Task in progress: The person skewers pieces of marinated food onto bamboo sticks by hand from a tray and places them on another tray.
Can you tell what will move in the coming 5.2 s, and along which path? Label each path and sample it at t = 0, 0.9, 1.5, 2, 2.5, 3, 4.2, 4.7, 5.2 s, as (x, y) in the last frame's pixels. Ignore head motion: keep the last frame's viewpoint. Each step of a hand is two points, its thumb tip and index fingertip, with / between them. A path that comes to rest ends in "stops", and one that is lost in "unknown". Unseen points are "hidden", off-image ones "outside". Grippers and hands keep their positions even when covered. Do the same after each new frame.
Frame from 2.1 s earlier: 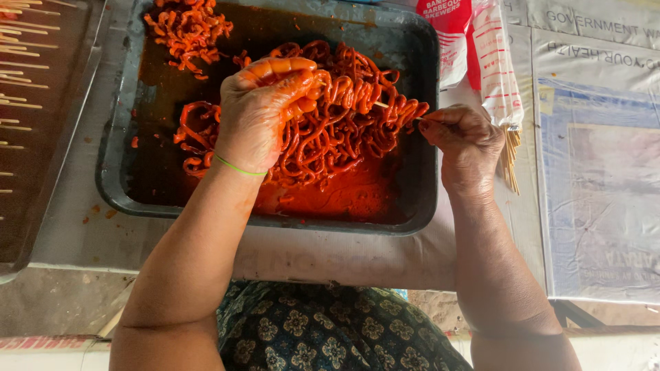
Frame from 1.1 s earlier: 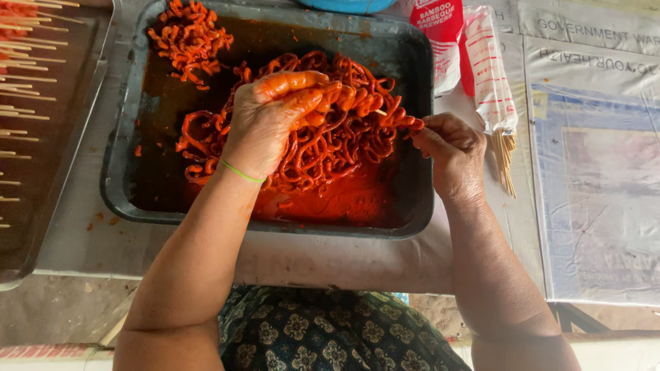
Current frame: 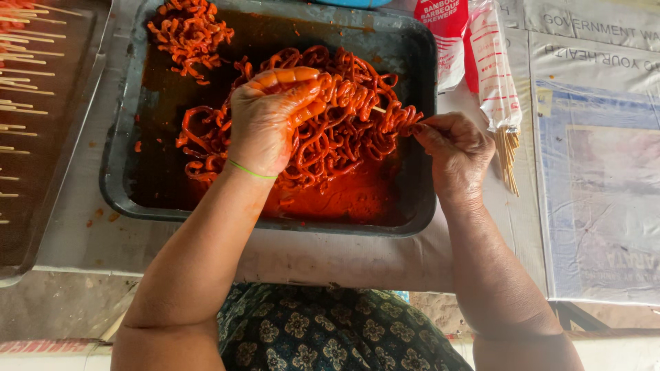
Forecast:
bamboo skewer threaded with red marinated intestine: (369, 106) (357, 115) (360, 112) (361, 115) (356, 114) (356, 118) (369, 94) (441, 84) (441, 76)
long strand of red marinated intestine: hidden hidden hidden hidden hidden hidden hidden (314, 132) (288, 105)
left hand: (310, 84)/(312, 72) (310, 77)/(314, 66) (336, 94)/(333, 78) (308, 74)/(313, 62) (329, 84)/(336, 79) (342, 103)/(346, 94) (341, 105)/(342, 88) (314, 136)/(310, 128) (288, 74)/(293, 63)
right hand: (420, 127)/(423, 126) (398, 146)/(399, 140) (397, 143)/(400, 142) (396, 143)/(398, 142) (395, 143)/(395, 142) (395, 142)/(396, 142) (411, 130)/(407, 131) (452, 106)/(451, 118) (453, 103)/(455, 116)

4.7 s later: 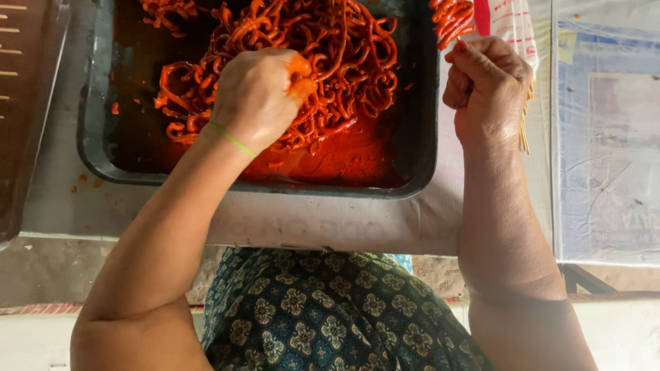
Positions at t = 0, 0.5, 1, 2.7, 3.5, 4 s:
bamboo skewer threaded with red marinated intestine: (452, 19) (452, 7) outside outside outside (391, 21)
long strand of red marinated intestine: (304, 82) (270, 47) hidden outside (356, 8) (272, 7)
left hand: (304, 87)/(300, 78) (268, 7)/outside unknown
right hand: (463, 46)/(462, 61) (465, 42)/(466, 58) (470, 36)/(470, 49) (475, 38)/(474, 52) (469, 45)/(468, 59) (433, 69)/(428, 76)

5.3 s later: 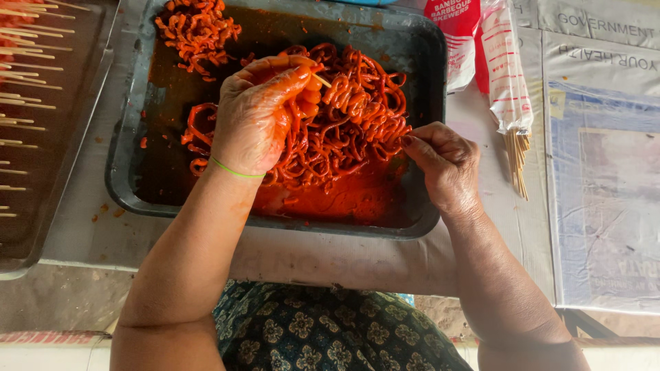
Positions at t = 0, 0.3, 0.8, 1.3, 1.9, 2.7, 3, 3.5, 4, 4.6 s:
long strand of red marinated intestine: (301, 103) (306, 102) (312, 105) (304, 107) (307, 102) (322, 101) (310, 100) (311, 101) (320, 100) (307, 99)
left hand: (296, 72)/(302, 64) (304, 77)/(312, 66) (310, 83)/(320, 80) (298, 77)/(303, 69) (300, 73)/(306, 64) (318, 88)/(325, 77) (306, 81)/(312, 76) (300, 79)/(306, 70) (314, 83)/(321, 75) (300, 79)/(306, 72)
right hand: (408, 140)/(405, 140) (404, 142)/(401, 144) (417, 133)/(412, 136) (420, 133)/(424, 136) (412, 137)/(416, 137) (412, 135)/(415, 136) (422, 131)/(426, 131) (417, 135)/(427, 133) (406, 138)/(414, 136) (425, 127)/(421, 129)

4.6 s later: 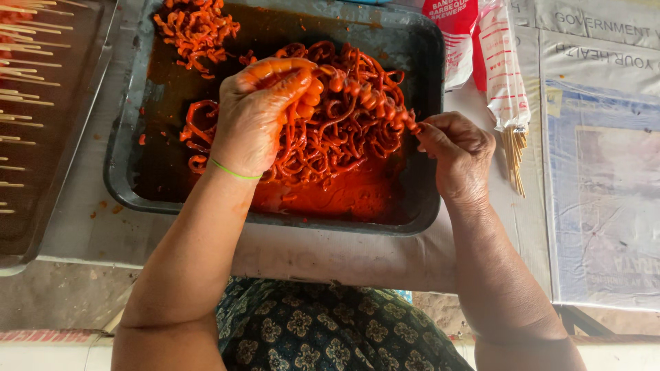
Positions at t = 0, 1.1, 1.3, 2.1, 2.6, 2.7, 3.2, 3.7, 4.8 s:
bamboo skewer threaded with red marinated intestine: (369, 98) (369, 95) (380, 88) (364, 100) (363, 102) (364, 101) (358, 101) (363, 98) (363, 99)
long strand of red marinated intestine: (307, 96) (322, 93) (319, 92) (308, 93) (307, 94) (307, 93) (313, 88) (324, 82) (310, 89)
left hand: (301, 75)/(307, 68) (315, 71)/(323, 71) (312, 84)/(319, 75) (302, 75)/(307, 62) (306, 74)/(307, 60) (307, 73)/(308, 60) (314, 77)/(314, 62) (317, 73)/(315, 54) (303, 79)/(303, 67)
right hand: (425, 126)/(421, 128) (415, 130)/(417, 131) (427, 125)/(426, 127) (420, 130)/(425, 128) (420, 131)/(427, 130) (420, 130)/(427, 129) (410, 133)/(416, 132) (407, 134)/(405, 134) (424, 127)/(425, 126)

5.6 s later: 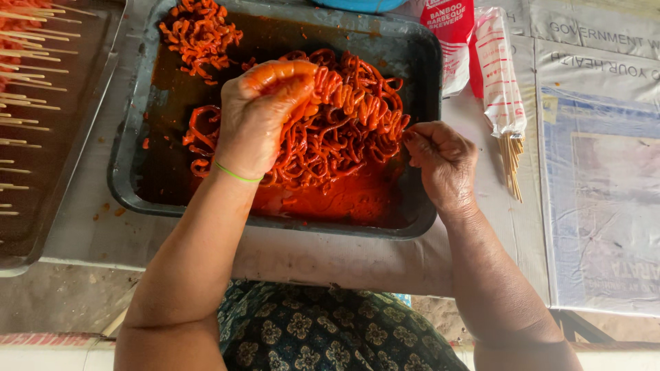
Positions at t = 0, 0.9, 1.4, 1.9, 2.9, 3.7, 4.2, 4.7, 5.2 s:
bamboo skewer threaded with red marinated intestine: (358, 103) (369, 107) (362, 105) (360, 104) (355, 107) (361, 102) (371, 115) (387, 178) (390, 191)
long strand of red marinated intestine: (312, 91) (321, 93) (311, 93) (311, 92) (322, 87) (323, 81) (348, 83) (354, 155) (363, 164)
left hand: (304, 80)/(308, 72) (308, 92)/(313, 83) (301, 83)/(304, 71) (305, 84)/(303, 75) (311, 78)/(312, 66) (315, 91)/(318, 85) (325, 150)/(327, 126) (360, 160)/(368, 137) (380, 180)/(387, 154)
right hand: (412, 137)/(409, 135) (427, 131)/(425, 130) (421, 133)/(425, 128) (421, 133)/(424, 128) (399, 141)/(402, 140) (408, 141)/(407, 141) (415, 158)/(412, 162) (435, 212)/(439, 213) (427, 225)/(427, 225)

